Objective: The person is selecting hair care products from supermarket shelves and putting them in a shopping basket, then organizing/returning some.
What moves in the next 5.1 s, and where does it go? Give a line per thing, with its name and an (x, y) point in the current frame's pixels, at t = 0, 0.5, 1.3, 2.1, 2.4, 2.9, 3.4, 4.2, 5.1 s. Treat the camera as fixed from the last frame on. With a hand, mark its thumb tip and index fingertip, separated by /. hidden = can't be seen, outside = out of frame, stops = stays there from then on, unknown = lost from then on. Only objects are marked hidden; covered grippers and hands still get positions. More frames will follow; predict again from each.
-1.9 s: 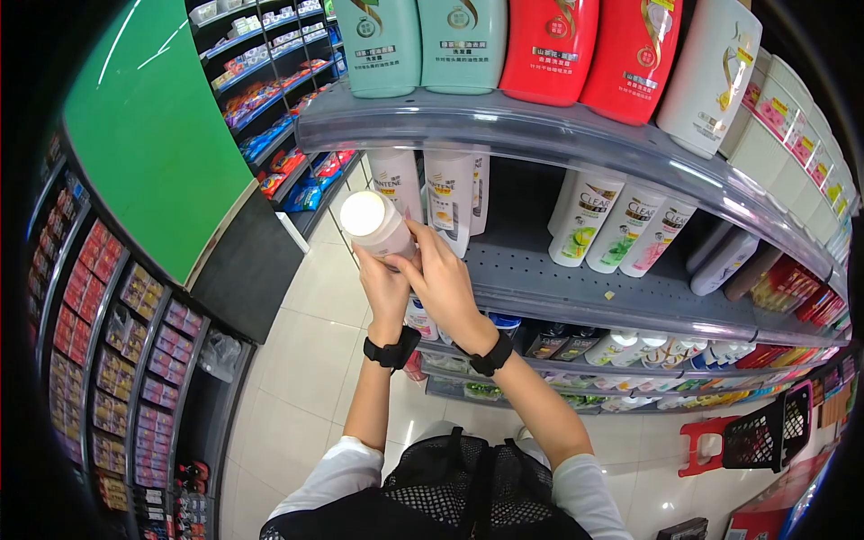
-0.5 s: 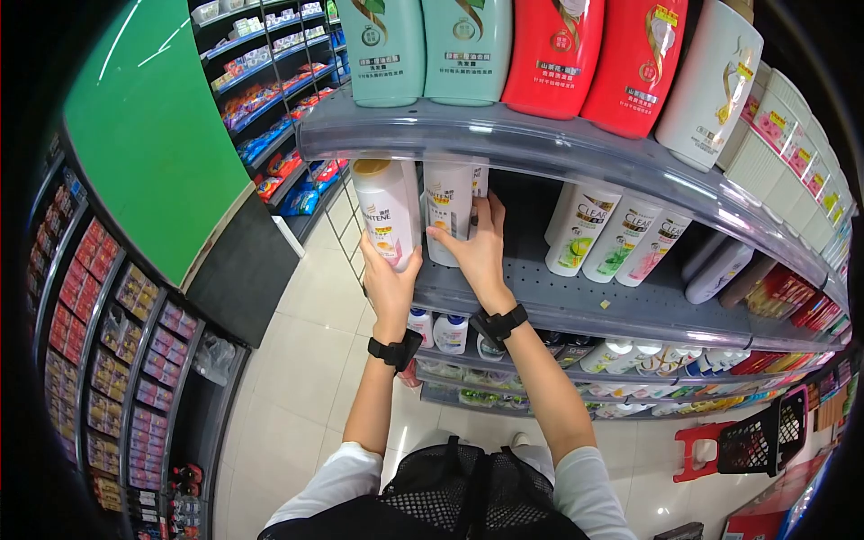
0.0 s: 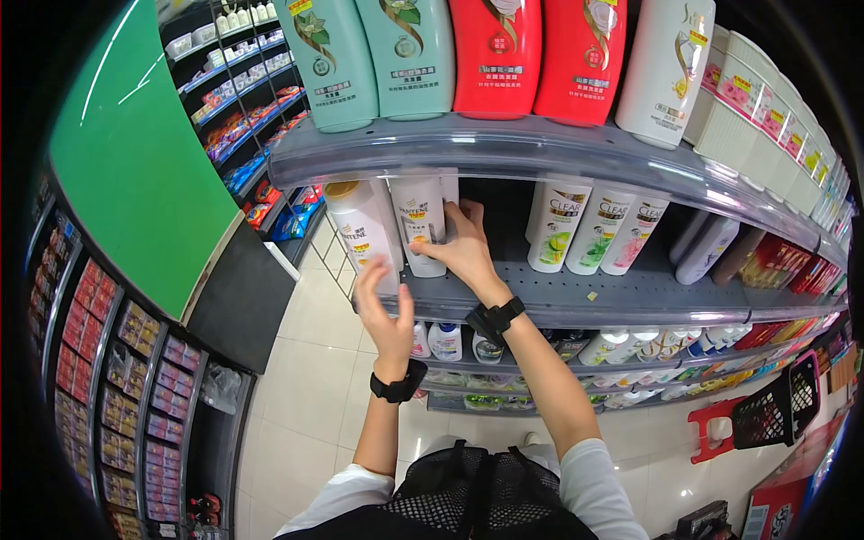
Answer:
white Pantene bottle with grey label: (420, 223) (416, 224) (430, 222) (485, 229) stops
white Pantene bottle with grey label: (450, 205) (447, 206) (463, 201) (520, 206) stops
left hand: (405, 284)/(383, 261) (444, 280)/(415, 246) (449, 280)/(407, 239) (442, 250)/(439, 211) (430, 211)/(424, 180) (433, 193)/(422, 177) (415, 196)/(404, 190) (431, 177)/(418, 166) (449, 225)/(426, 187)
right hand: (415, 245)/(442, 205) (416, 244)/(438, 203) (423, 245)/(448, 199) (476, 253)/(508, 205) (474, 252)/(505, 214) (472, 254)/(503, 218) (472, 253)/(504, 219) (471, 254)/(503, 215) (472, 254)/(503, 212)

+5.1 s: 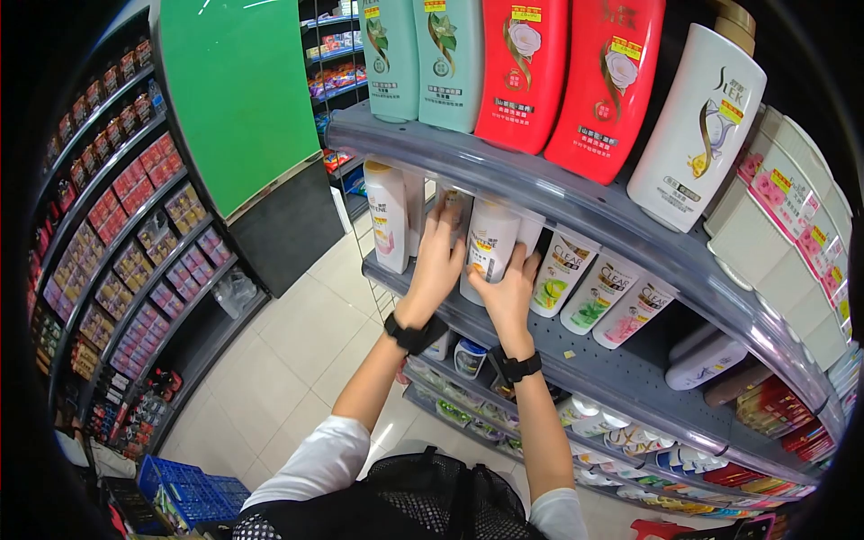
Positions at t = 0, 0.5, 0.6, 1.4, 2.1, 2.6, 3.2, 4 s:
white Pantene bottle with pink label: (386, 216) (387, 214) (389, 215) (397, 218) (409, 221) (416, 221) stops
white Pantene bottle with grey label: (490, 248) (490, 249) (491, 250) (493, 250) (493, 250) (483, 245) (472, 240) (489, 236)
white Pantene bottle with grey label: (529, 236) (528, 236) (529, 235) (530, 237) (531, 237) (518, 228) (505, 223) (466, 235)
white Pantene bottle with pink label: (414, 211) (414, 211) (414, 211) (414, 211) (428, 217) (436, 217) (433, 215) hidden
left hand: (458, 231)/(449, 191) (404, 248)/(372, 205) (401, 243)/(385, 204) (405, 248)/(410, 214) (388, 163)/(415, 169) (414, 172)/(431, 183) stops
right hand: (473, 266)/(516, 241) (472, 267)/(515, 241) (473, 268)/(515, 241) (473, 265)/(517, 236) (474, 266)/(516, 237) (464, 260)/(505, 232) (455, 254)/(492, 225) (479, 232)/(507, 206)

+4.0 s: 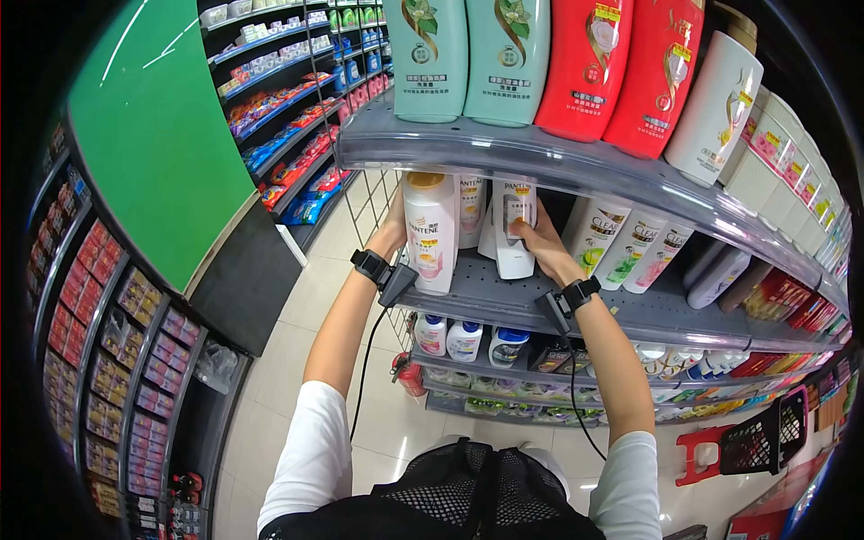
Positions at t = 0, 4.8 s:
white Pantene bottle with grey label: (514, 224) (529, 241)
right hand: (507, 224)/(520, 190) (432, 263)/(453, 236)

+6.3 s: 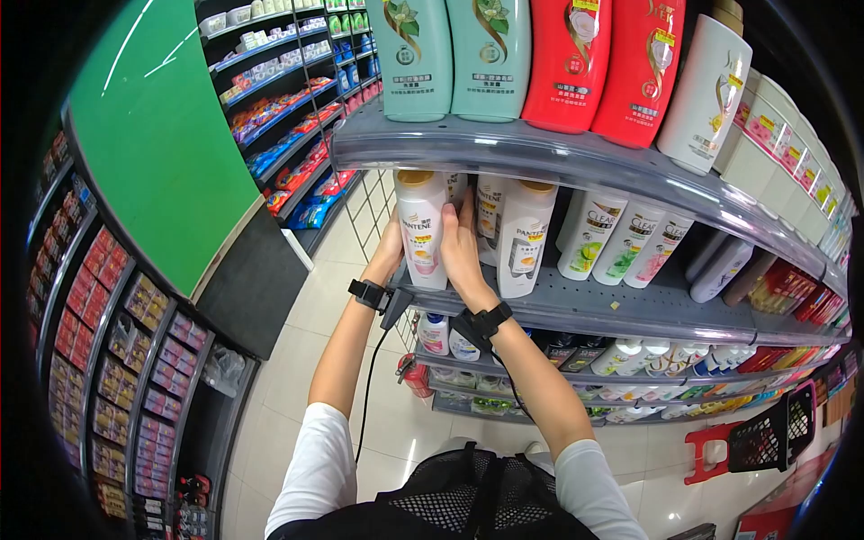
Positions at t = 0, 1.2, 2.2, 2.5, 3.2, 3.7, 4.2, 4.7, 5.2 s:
white Pantene bottle with grey label: (524, 238) (524, 238) (524, 238) (524, 238) (524, 238) (524, 238) (524, 238) (525, 236) (501, 232)
left hand: (400, 197)/(420, 198) (395, 198)/(421, 196) (399, 212)/(423, 207) (399, 213)/(421, 207) (397, 213)/(421, 210) (397, 212)/(423, 208) (401, 217)/(423, 212) (443, 265)/(410, 218) (444, 262)/(406, 219)
right hand: (446, 204)/(470, 185) (452, 220)/(449, 216) (440, 231)/(452, 220) (447, 228)/(448, 221) (454, 212)/(442, 208) (453, 210)/(446, 202) (449, 238)/(454, 224) (513, 272)/(555, 224) (475, 269)/(513, 235)

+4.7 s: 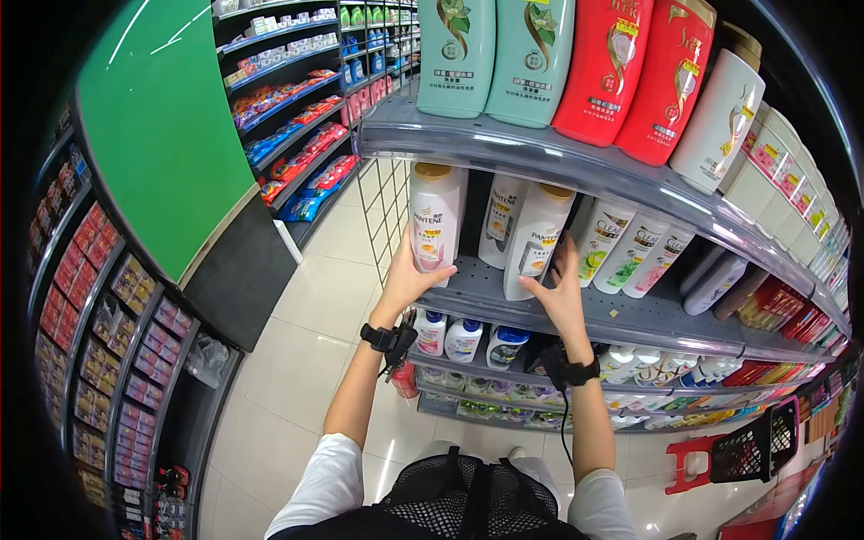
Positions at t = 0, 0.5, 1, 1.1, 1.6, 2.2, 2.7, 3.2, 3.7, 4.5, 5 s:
white Pantene bottle with grey label: (536, 240) (513, 235) (501, 231) (502, 232) (502, 232) (499, 225) (493, 222) stops
right hand: (522, 275)/(564, 231) (485, 269)/(523, 238) (484, 263)/(515, 226) (486, 265)/(501, 232) (489, 268)/(498, 231) (489, 258)/(493, 226) (486, 254)/(487, 222) (484, 250)/(488, 214) (479, 244)/(488, 211) (481, 235)/(497, 193) (502, 206)/(498, 197)

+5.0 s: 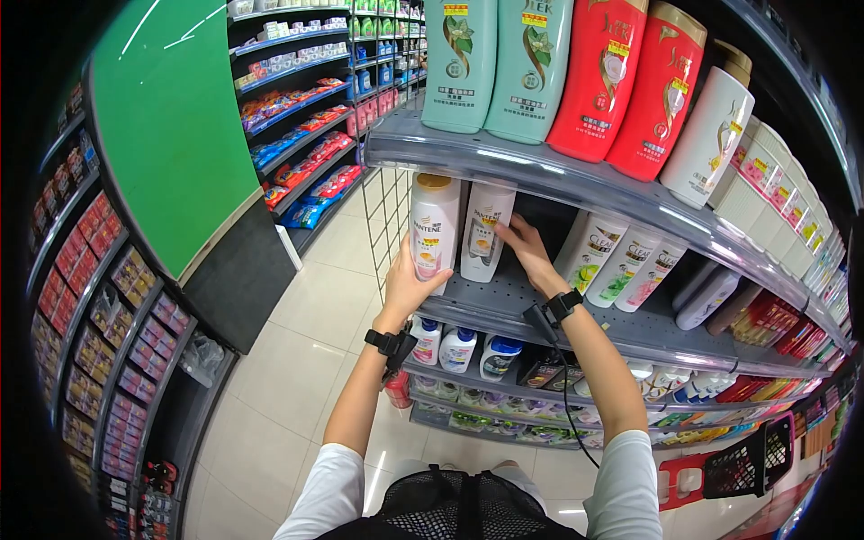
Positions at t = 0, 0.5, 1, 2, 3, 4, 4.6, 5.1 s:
right hand: (498, 219)/(496, 211) (518, 192)/(511, 188) (502, 199)/(491, 188) (521, 208)/(525, 207) (479, 260)/(495, 243) (474, 267)/(496, 246) stops

